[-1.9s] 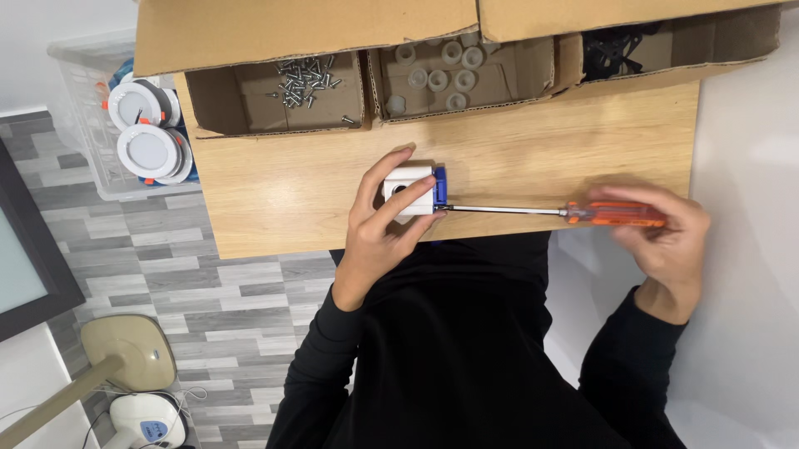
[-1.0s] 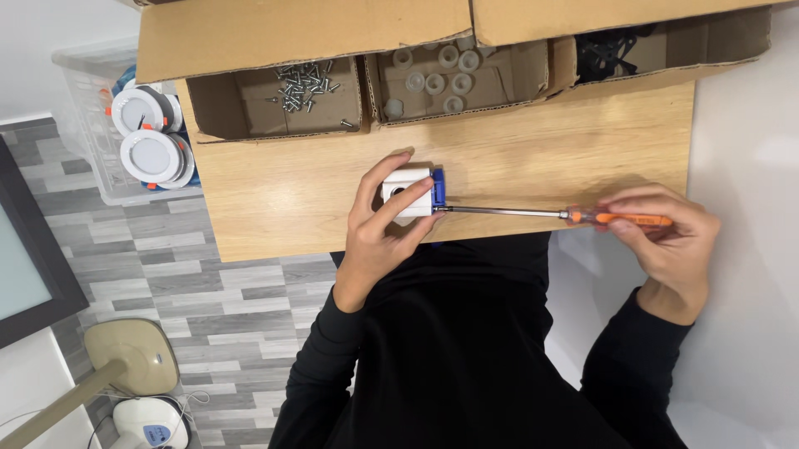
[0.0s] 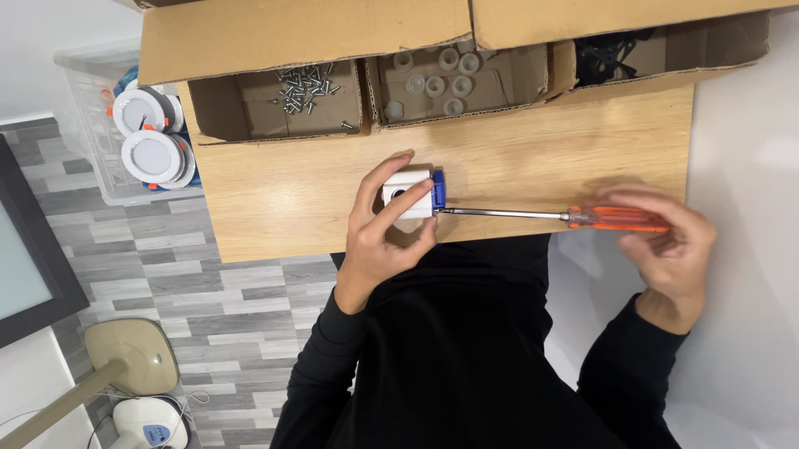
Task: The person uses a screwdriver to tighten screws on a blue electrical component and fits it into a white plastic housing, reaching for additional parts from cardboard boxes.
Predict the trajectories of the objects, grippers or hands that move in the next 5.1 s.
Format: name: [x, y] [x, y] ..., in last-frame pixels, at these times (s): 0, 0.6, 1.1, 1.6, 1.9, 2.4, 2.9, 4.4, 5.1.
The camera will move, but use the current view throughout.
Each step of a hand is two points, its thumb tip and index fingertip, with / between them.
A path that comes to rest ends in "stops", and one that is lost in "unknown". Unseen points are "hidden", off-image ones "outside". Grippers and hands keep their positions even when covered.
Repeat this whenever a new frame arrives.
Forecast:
orange-handled screwdriver: [574, 217] [577, 219] [575, 214] [580, 216] [595, 218] [609, 207] [601, 208] [577, 226] [573, 224]
left hand: [431, 211]/[430, 182] [435, 208]/[429, 181] [430, 205]/[430, 183] [437, 207]/[431, 185] [447, 213]/[449, 211] [300, 105]/[284, 102] [447, 217]/[426, 173] [457, 229]/[446, 198] [455, 226]/[445, 198]
right hand: [615, 236]/[613, 197] [611, 242]/[619, 203] [603, 229]/[618, 214] [621, 222]/[622, 210] [641, 227]/[641, 212] [666, 225]/[663, 204] [663, 212]/[666, 198] [631, 216]/[616, 216] [625, 206]/[607, 212]

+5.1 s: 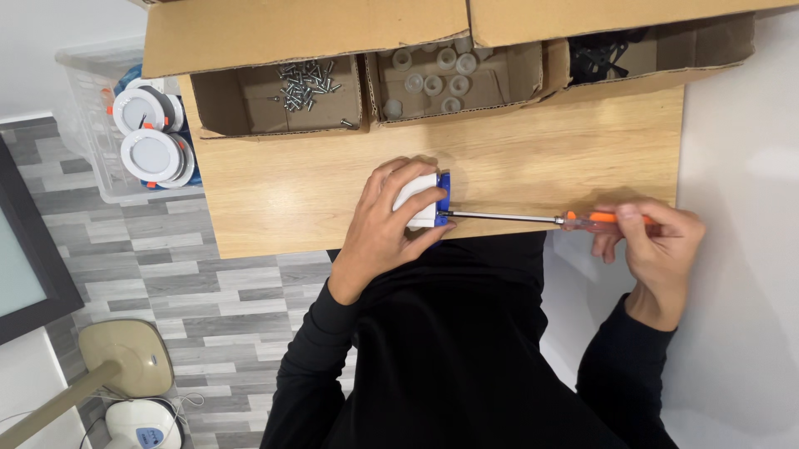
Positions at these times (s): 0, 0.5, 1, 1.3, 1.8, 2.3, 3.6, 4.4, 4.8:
left hand: [454, 220]/[444, 192] [455, 219]/[443, 191] [457, 219]/[445, 190] [456, 218]/[444, 190] [457, 222]/[444, 190] [451, 223]/[443, 191] [437, 215]/[444, 190] stops
right hand: [620, 203]/[602, 209] [625, 201]/[601, 203] [597, 240]/[607, 209] [605, 218]/[598, 217] [621, 208]/[596, 204] [597, 237]/[614, 220] [606, 233]/[621, 219] [626, 220]/[603, 192] [605, 238]/[616, 227]

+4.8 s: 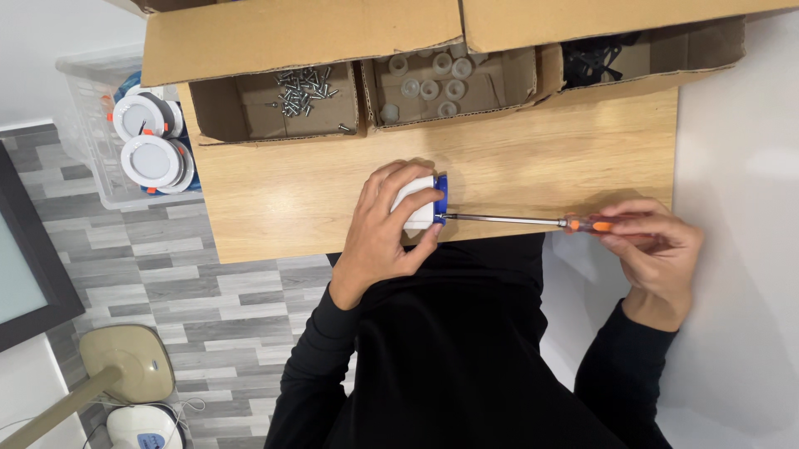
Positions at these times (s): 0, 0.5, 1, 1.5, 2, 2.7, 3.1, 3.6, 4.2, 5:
orange-handled screwdriver: [572, 223] [576, 223] [590, 224] [601, 220] [599, 219] [584, 219] [579, 220] [574, 223] [571, 226] [569, 228]
left hand: [438, 220]/[439, 196] [439, 217]/[441, 206] [438, 208]/[428, 197] [341, 154]/[329, 143] [453, 225]/[432, 178] [453, 223]/[445, 200] [453, 221]/[449, 198] [450, 218]/[458, 196] stops
right hand: [602, 239]/[613, 229] [606, 238]/[620, 232] [624, 241]/[641, 237] [632, 241]/[649, 238] [654, 225]/[660, 213] [642, 230]/[646, 215] [635, 226]/[644, 213] [614, 225]/[617, 214] [610, 218]/[602, 208] [602, 221]/[601, 207]

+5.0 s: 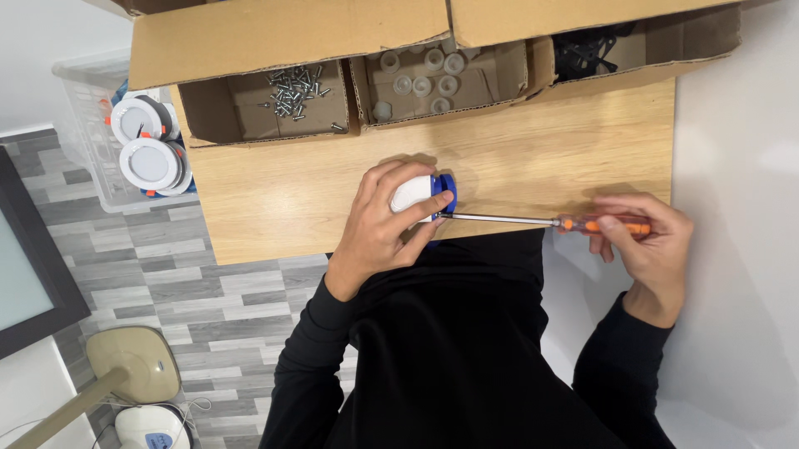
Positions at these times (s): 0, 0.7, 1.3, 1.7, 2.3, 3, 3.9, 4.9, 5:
orange-handled screwdriver: [566, 223] [566, 222] [564, 219] [570, 213] [571, 216] [574, 215] [580, 223] [595, 226] [606, 226]
left hand: [443, 213]/[451, 192] [436, 216]/[453, 195] [438, 212]/[450, 193] [439, 209]/[450, 194] [441, 208]/[450, 196] [441, 209]/[449, 196] [444, 209]/[443, 196] [446, 204]/[441, 212] [449, 207]/[440, 213]
right hand: [599, 216]/[598, 201] [601, 218]/[612, 190] [605, 205]/[600, 201] [620, 220]/[606, 195] [626, 206]/[608, 190] [602, 229]/[616, 230] [619, 236]/[626, 232] [642, 241]/[663, 236] [658, 243]/[681, 236]

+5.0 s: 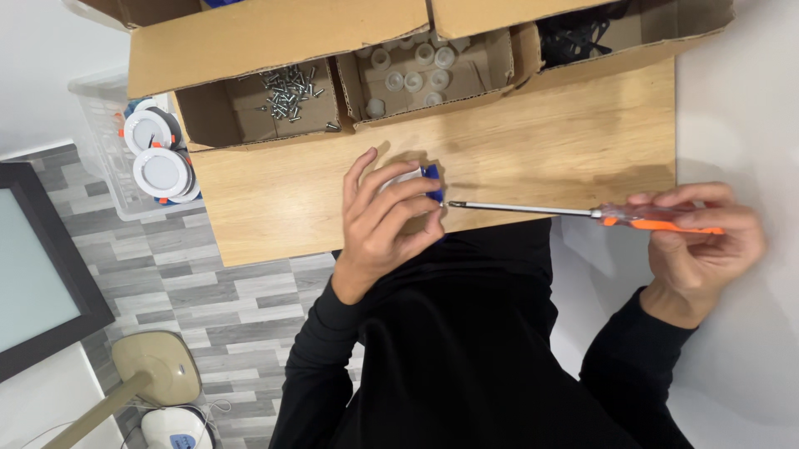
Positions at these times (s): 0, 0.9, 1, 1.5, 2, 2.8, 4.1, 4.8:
orange-handled screwdriver: [605, 215] [592, 193] [592, 197] [584, 203] [573, 204] [564, 212] stops
left hand: [442, 201]/[433, 207] [449, 219]/[419, 162] [448, 212]/[421, 165] [447, 219]/[427, 202] [438, 213]/[430, 203] [437, 209]/[438, 199] [437, 214]/[433, 207] [430, 224]/[436, 212]
right hand: [660, 230]/[683, 222] [641, 213]/[659, 200] [656, 208]/[666, 191] [652, 201]/[659, 192] [639, 201]/[647, 192] [602, 220]/[613, 212] [592, 224]/[612, 202] [610, 226]/[607, 199]

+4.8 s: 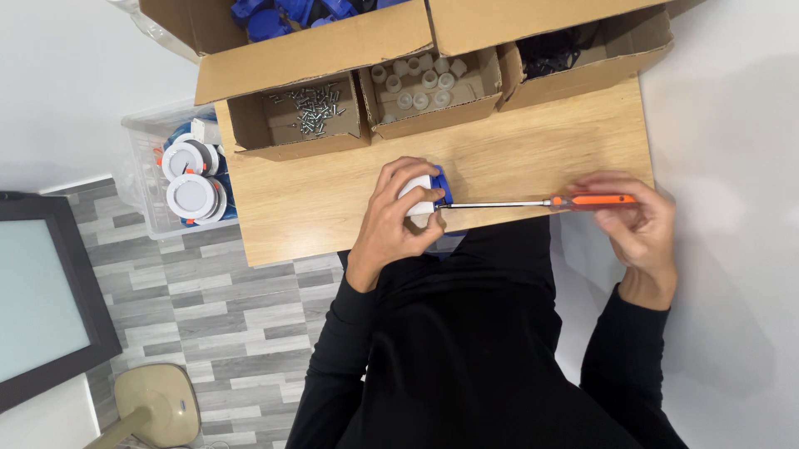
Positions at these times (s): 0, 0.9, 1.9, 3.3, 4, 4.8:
orange-handled screwdriver: [554, 203] [554, 202] [556, 200] [562, 197] [581, 196] [556, 162]
white housing with blue socket cap: [423, 192] [432, 185] [430, 167] stops
left hand: [436, 212]/[441, 199] [440, 205]/[444, 195] [443, 197]/[441, 191] [444, 196]/[441, 192] [454, 192]/[445, 195] [376, 126]/[363, 131]
right hand: [594, 211]/[590, 189] [585, 199]/[588, 186] [598, 176]/[587, 180] [610, 198]/[616, 187] [632, 205]/[652, 203] [586, 176]/[604, 157]

